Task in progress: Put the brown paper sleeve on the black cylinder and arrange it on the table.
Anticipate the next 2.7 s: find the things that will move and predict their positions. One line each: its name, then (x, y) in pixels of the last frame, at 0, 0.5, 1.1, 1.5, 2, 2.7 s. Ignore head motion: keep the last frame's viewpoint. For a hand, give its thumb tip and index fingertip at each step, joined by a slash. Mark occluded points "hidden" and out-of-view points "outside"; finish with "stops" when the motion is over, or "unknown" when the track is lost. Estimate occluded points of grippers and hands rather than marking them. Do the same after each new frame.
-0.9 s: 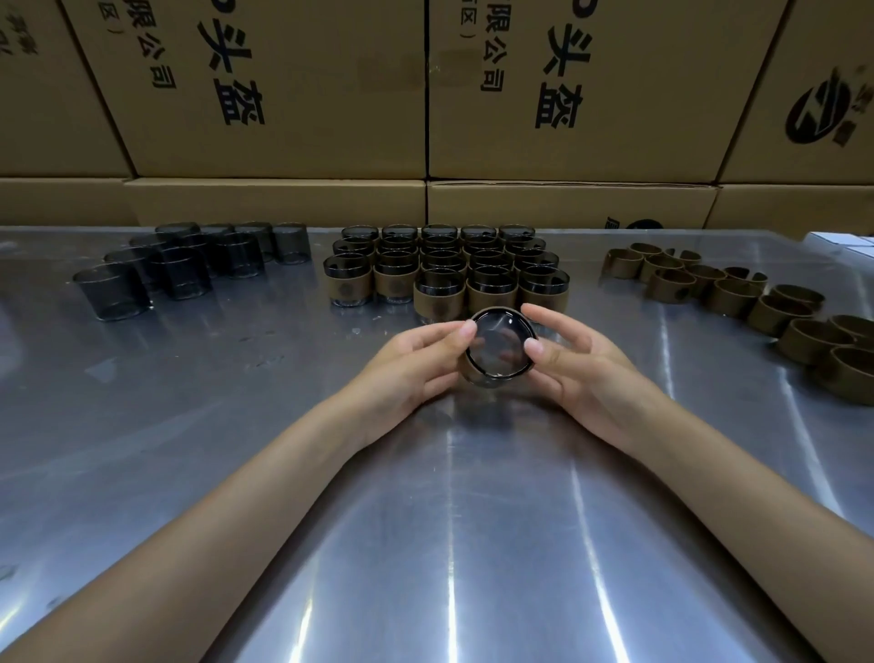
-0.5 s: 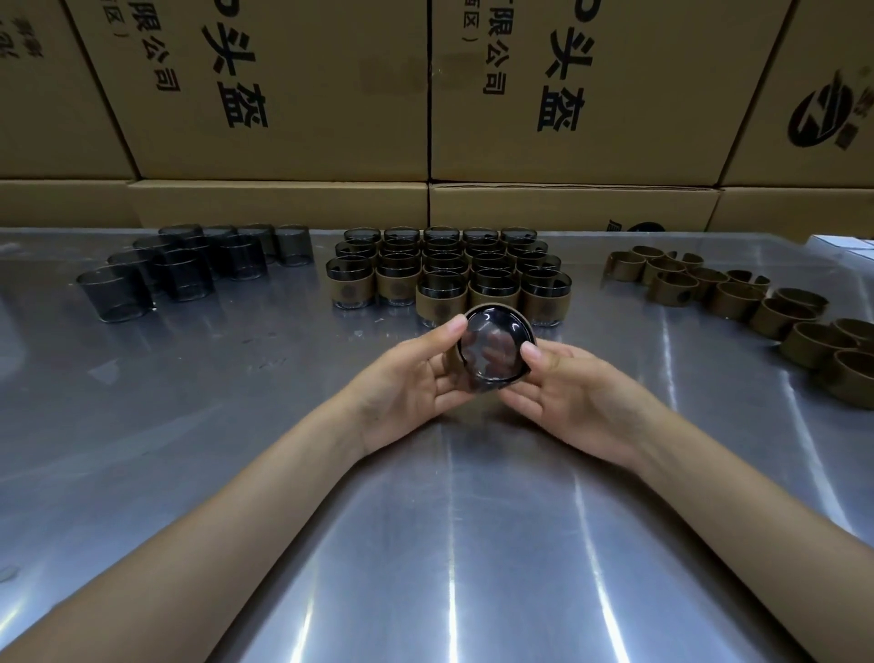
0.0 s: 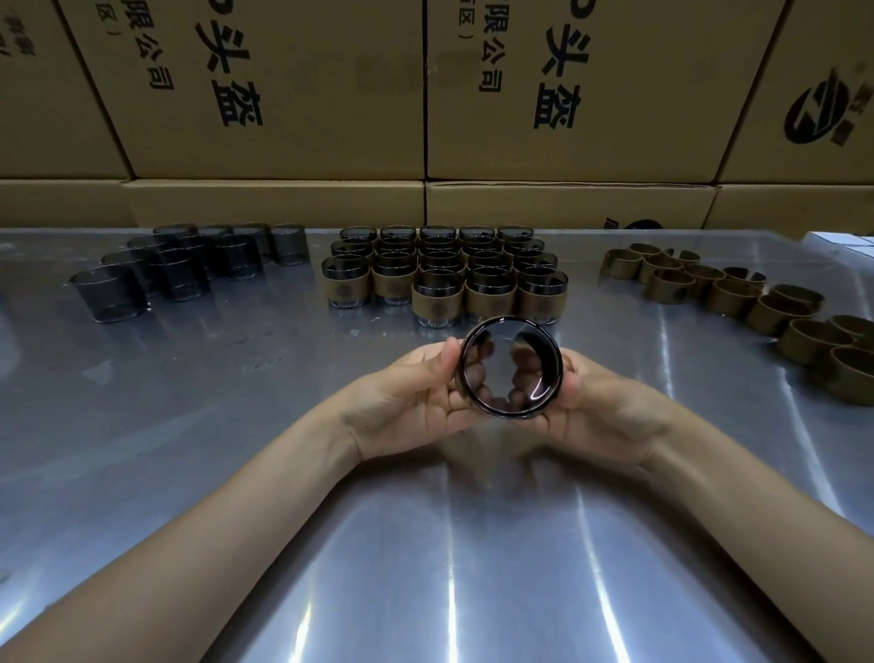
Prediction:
black glass cylinder with brown paper sleeve: (509, 368) (507, 401) (506, 406) (525, 384) (397, 324) (385, 300)
left hand: (470, 354)/(503, 359) (453, 297)/(471, 385) (456, 305)/(460, 378) (525, 376)/(523, 356) (406, 340)/(369, 298) (389, 307)/(357, 274)
right hand: (557, 389)/(476, 357) (548, 294)/(526, 365) (540, 291)/(538, 369) (555, 303)/(538, 372) (558, 321)/(553, 318) (546, 334)/(543, 323)

